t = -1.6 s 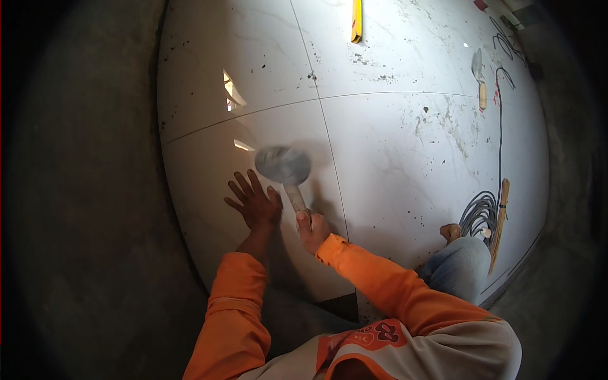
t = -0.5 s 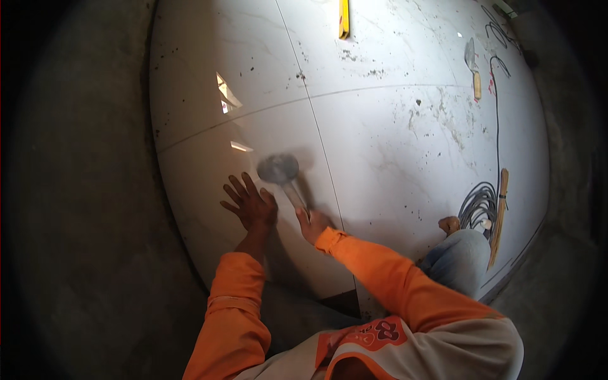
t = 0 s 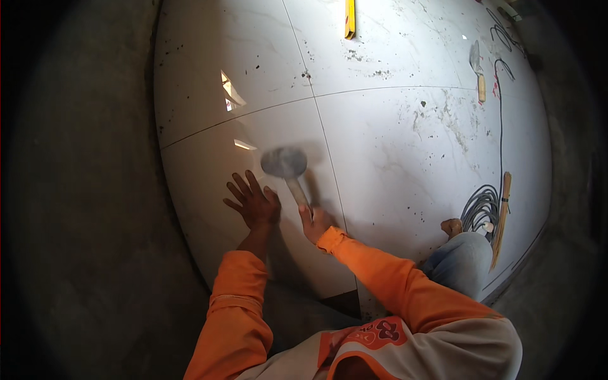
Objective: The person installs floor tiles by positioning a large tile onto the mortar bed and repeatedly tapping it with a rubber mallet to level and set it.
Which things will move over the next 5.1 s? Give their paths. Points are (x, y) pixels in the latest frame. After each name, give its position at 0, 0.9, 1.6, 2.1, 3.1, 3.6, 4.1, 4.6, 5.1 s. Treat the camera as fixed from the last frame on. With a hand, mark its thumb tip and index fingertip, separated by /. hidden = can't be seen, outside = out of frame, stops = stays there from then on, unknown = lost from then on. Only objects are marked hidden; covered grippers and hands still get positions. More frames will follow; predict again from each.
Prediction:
rubber mallet with wooden handle: (293, 181) (373, 144) (396, 130) (396, 130) (396, 130) (396, 130) (400, 129) (270, 142) (262, 188)
right hand: (298, 205)/(301, 219) (373, 156)/(367, 178) (303, 132)/(319, 106) (296, 122)/(311, 96) (171, 170)/(170, 141) (183, 171)/(180, 148) (396, 148)/(407, 150) (276, 175)/(289, 174) (269, 206)/(278, 211)

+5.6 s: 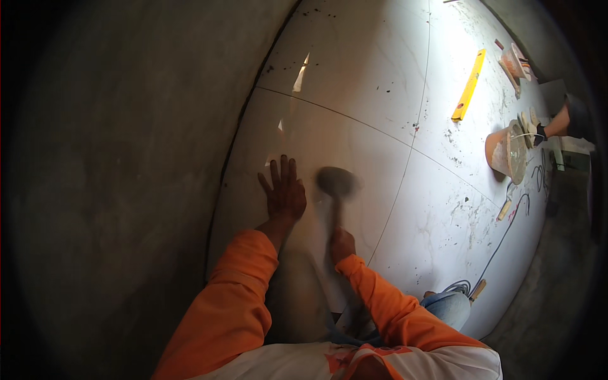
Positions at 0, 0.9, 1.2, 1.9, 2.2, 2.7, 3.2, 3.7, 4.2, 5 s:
rubber mallet with wooden handle: (336, 200) (365, 228) (355, 213) (353, 207) (365, 216) (351, 213) (338, 227) (332, 227) (324, 228) (337, 234)
left hand: (300, 179)/(292, 157) (317, 191)/(329, 172) (310, 189)/(321, 171) (308, 190)/(318, 170) (315, 184)/(325, 164) (317, 183)/(326, 163) (326, 176)/(339, 155) (334, 164)/(346, 142) (339, 155)/(351, 131) (345, 154)/(357, 130)
right hand: (333, 227)/(335, 235) (350, 245)/(337, 257) (337, 242)/(332, 259) (343, 234)/(318, 248) (358, 231)/(336, 235) (339, 227)/(323, 235) (319, 252)/(321, 257) (311, 257)/(315, 261) (311, 252)/(313, 252) (319, 245)/(319, 246)

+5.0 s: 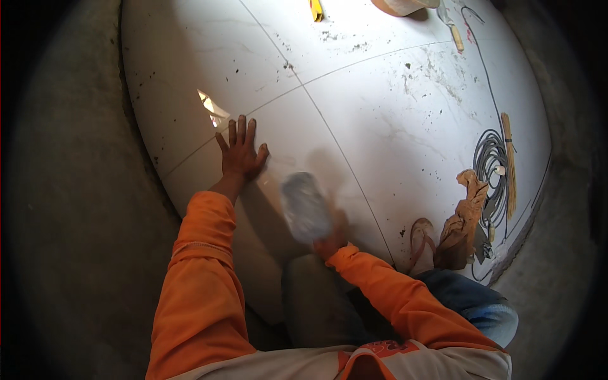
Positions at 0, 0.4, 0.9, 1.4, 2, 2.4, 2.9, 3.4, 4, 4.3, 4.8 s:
rubber mallet with wooden handle: (312, 217) (296, 209) (315, 226) (303, 211) (310, 231) (320, 235) (309, 222) (316, 215) (316, 220) (320, 215) (303, 240)
right hand: (311, 234)/(315, 233) (307, 235)/(311, 231) (314, 241)/(318, 234) (317, 238)/(321, 235) (313, 250)/(317, 246) (324, 252)/(325, 244) (323, 254)/(328, 251) (321, 244)/(325, 244) (332, 238)/(335, 236) (323, 242)/(324, 238) (321, 247)/(323, 240)

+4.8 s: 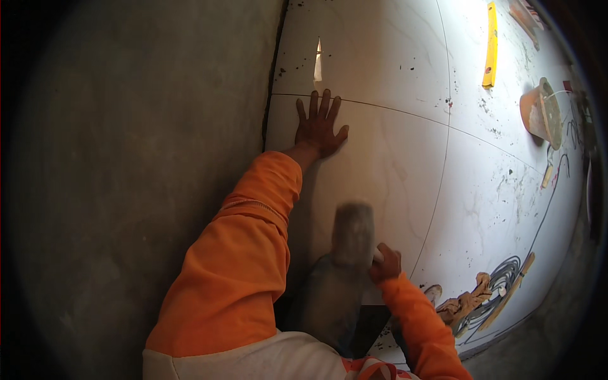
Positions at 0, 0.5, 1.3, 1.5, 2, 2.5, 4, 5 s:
rubber mallet with wooden handle: (359, 240) (357, 263) (343, 278) (365, 190) (347, 297) (388, 163) (392, 229) (428, 227)
right hand: (370, 256)/(375, 252) (380, 248)/(382, 238) (380, 238)/(384, 230) (389, 237)/(396, 234) (384, 244)/(384, 234) (403, 196)/(410, 200) (382, 247)/(378, 253) (416, 246)/(392, 248)

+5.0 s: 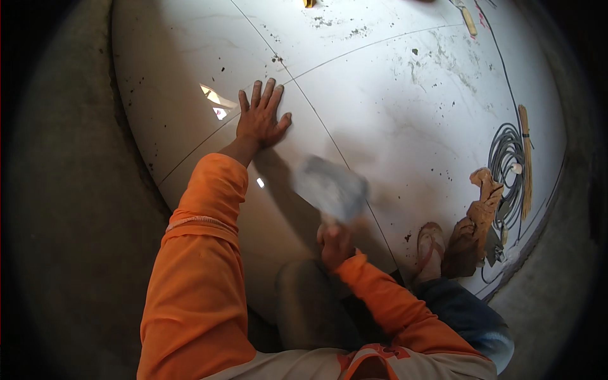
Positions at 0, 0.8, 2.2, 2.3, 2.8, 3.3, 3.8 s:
rubber mallet with wooden handle: (331, 201) (312, 204) (391, 151) (429, 143) (441, 146) stops
right hand: (327, 232)/(322, 240) (328, 226)/(324, 240) (397, 171)/(398, 186) (431, 160)/(434, 171) (455, 170)/(464, 170) (504, 246)/(504, 254) (500, 235)/(495, 240)

